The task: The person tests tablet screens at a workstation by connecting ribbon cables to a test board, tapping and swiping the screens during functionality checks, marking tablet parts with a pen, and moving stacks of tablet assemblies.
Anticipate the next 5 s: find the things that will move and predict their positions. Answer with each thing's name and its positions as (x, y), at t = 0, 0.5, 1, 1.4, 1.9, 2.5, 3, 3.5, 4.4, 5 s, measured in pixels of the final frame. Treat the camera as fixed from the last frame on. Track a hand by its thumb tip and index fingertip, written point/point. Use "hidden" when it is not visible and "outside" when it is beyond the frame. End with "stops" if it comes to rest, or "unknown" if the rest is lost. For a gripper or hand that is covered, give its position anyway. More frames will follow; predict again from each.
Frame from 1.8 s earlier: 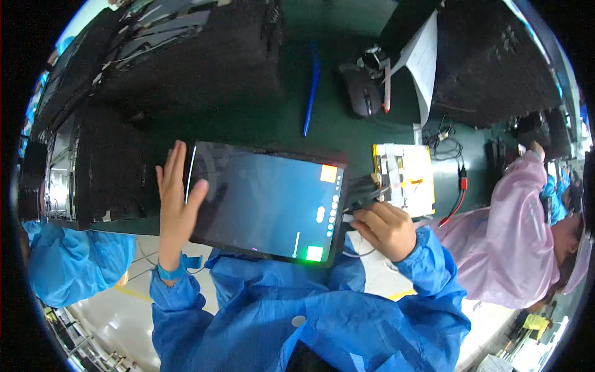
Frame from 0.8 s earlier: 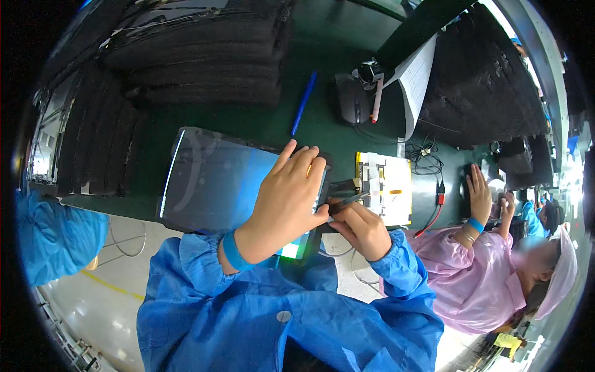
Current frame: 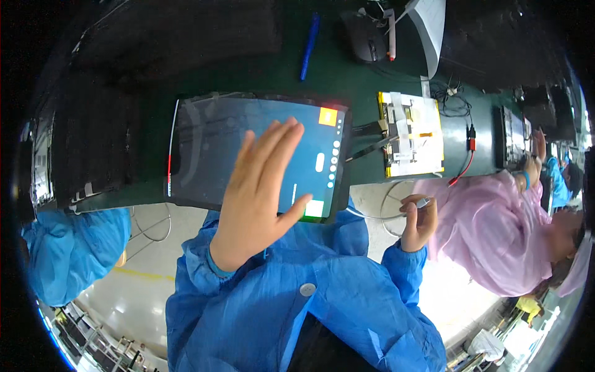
tablet screen assembly with ribbon cables: (256, 153) (256, 153) (256, 153) (256, 153) (256, 153) (256, 153) (256, 153) (256, 153) (254, 148) (244, 142)
left hand: (305, 191)/(300, 130) (291, 220)/(271, 155) (331, 214)/(342, 202) (337, 229)/(347, 209) (331, 211)/(340, 164) (387, 139)/(399, 131) (392, 133)/(395, 130) (389, 135)/(398, 125) (265, 217)/(262, 162) (231, 177)/(227, 139)
right hand: (406, 204)/(413, 203) (433, 155)/(425, 142) (407, 121)/(395, 127) (388, 122)/(388, 131) (380, 125)/(383, 129) (411, 165)/(403, 146) (402, 166)/(395, 147) (401, 165)/(395, 145) (321, 204)/(316, 173) (341, 212)/(350, 164)

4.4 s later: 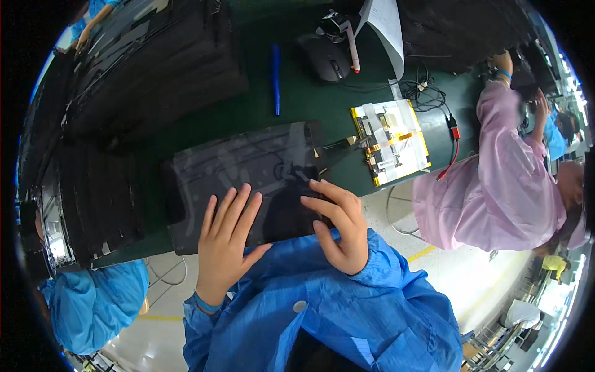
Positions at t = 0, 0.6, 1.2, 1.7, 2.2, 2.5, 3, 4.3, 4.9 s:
tablet screen assembly with ribbon cables: (249, 184) (238, 184) (216, 140) (267, 182) (267, 192) stops
blue marker pen: (276, 79) (276, 79) (276, 79) (276, 79) (276, 79) (280, 77) (366, 297) (370, 256) (388, 251)
blue pen cap: (275, 53) (275, 53) (275, 53) (275, 53) (275, 53) (282, 48) (296, 306) (183, 258) (176, 231)
black foam pad: (244, 191) (244, 191) (244, 191) (244, 191) (244, 191) (244, 191) (244, 191) (244, 191) (265, 196)
left hand: (272, 246)/(259, 197) (233, 220)/(221, 188) (95, 191)/(105, 169) (276, 119)/(268, 138) (212, 107)/(226, 103) (178, 169)/(197, 152) (305, 320)/(292, 296) (177, 273)/(198, 258) (174, 232)/(183, 228)
right hand: (320, 225)/(308, 199) (338, 229)/(336, 184) (378, 181)/(389, 138) (295, 207)/(276, 169) (279, 94)/(267, 97) (290, 74)/(271, 69) (338, 317)/(320, 311) (335, 228)/(348, 224) (379, 212)/(372, 208)

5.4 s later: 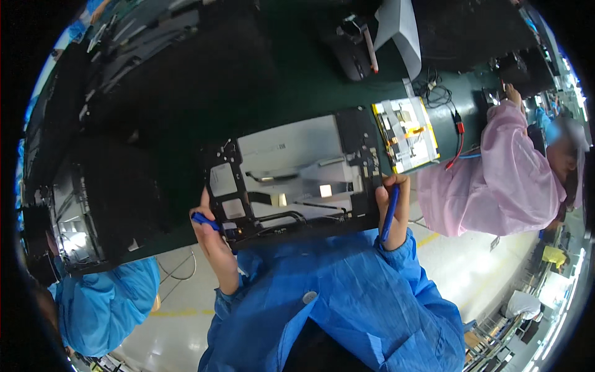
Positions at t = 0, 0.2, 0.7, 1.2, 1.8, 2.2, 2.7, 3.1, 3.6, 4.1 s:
tablet screen assembly with ribbon cables: (290, 177) (287, 170) (299, 165) hidden outside outside outside outside hidden hidden
blue marker pen: (390, 212) (405, 211) (434, 204) (337, 24) outside outside (373, 57) (402, 38) (410, 120) (414, 152)
blue pen cap: (205, 221) (192, 223) (170, 227) (155, 178) (201, 151) (193, 162) (192, 161) (214, 151) (319, 122) (370, 154)
black foam pad: (292, 185) (288, 176) (304, 179) outside outside hidden hidden hidden hidden hidden
left hand: (201, 222)/(213, 216) (193, 226)/(203, 212) (158, 210)/(188, 166) (171, 193)/(174, 171) (225, 165)/(204, 156) (215, 168)/(201, 158) (204, 161)/(206, 161) (224, 151)/(228, 145) (332, 129)/(327, 114) (360, 166)/(359, 147)
right hand: (379, 187)/(385, 182) (385, 188)/(394, 175) (413, 186)/(425, 174) outside outside outside (372, 42)/(356, 22) (365, 21)/(377, 9) (389, 110)/(386, 111) (386, 142)/(349, 113)

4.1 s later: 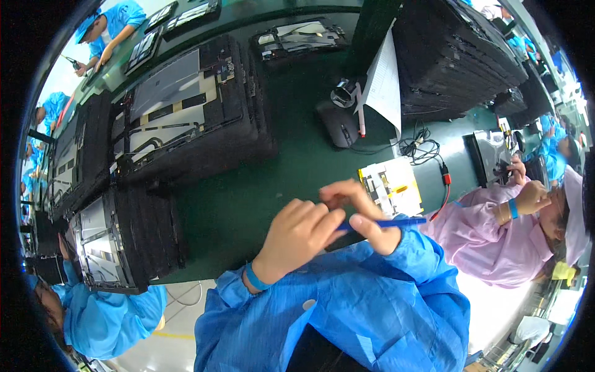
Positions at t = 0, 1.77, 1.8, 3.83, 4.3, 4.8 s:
tablet screen assembly with ribbon cables: (172, 104) (156, 103) (157, 103) (275, 222) stops
blue marker pen: (381, 223) (309, 129) stops
blue pen cap: (342, 226) hidden hidden hidden (305, 103) (305, 103)
left hand: (340, 231)/(338, 217) (151, 216)/(134, 169) (150, 218)/(134, 169) unknown
right hand: (354, 219)/(328, 191) (230, 23)/(239, 21) (233, 23)/(241, 20) (305, 226)/(285, 206) (310, 246)/(277, 217) (347, 234)/(333, 220)

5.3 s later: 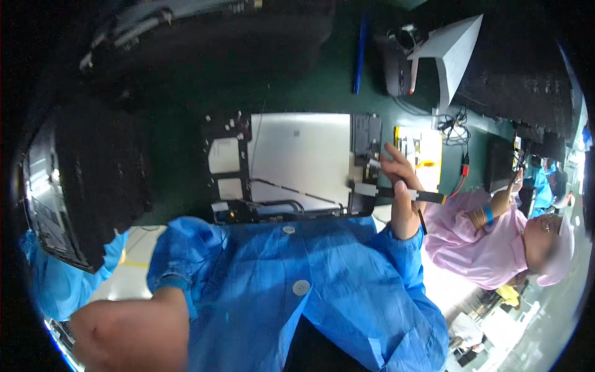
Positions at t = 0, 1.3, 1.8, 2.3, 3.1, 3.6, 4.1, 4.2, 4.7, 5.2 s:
tablet screen assembly with ribbon cables: (296, 167) (300, 176) (361, 278) (305, 169) (311, 171) (322, 168) stops
right hand: (402, 184)/(385, 166) (386, 267)/(383, 230) (446, 183)/(412, 170) (400, 186)/(399, 130) (383, 178)/(390, 148) (412, 178)/(418, 170) (409, 179)/(425, 167) (406, 177)/(423, 167) (405, 175)/(415, 166) (404, 175)/(413, 166)

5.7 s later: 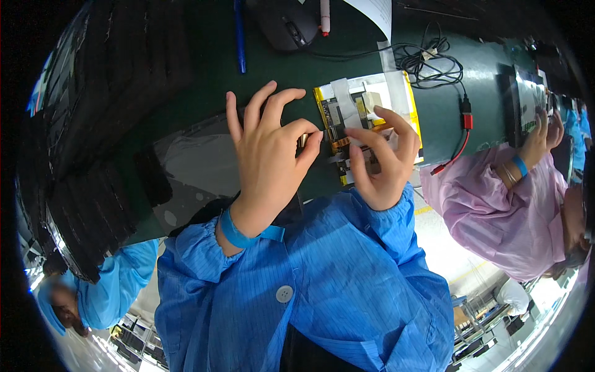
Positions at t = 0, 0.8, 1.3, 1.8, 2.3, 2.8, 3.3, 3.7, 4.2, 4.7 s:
left hand: (313, 135)/(307, 138) (347, 163)/(341, 149) (330, 172)/(331, 162) (333, 146)/(332, 140) (325, 144)/(323, 143) (327, 144)/(324, 141) (325, 145)/(323, 139) (326, 146)/(324, 141) (327, 148)/(328, 140) (338, 156)/(341, 114)
right hand: (356, 148)/(356, 134) (409, 149)/(410, 127) (381, 154)/(389, 151) (348, 148)/(357, 142) (361, 147)/(365, 139) (361, 151)/(355, 140) (356, 152)/(355, 141) (356, 153)/(354, 140) (352, 164)/(346, 143) (360, 156)/(351, 139)

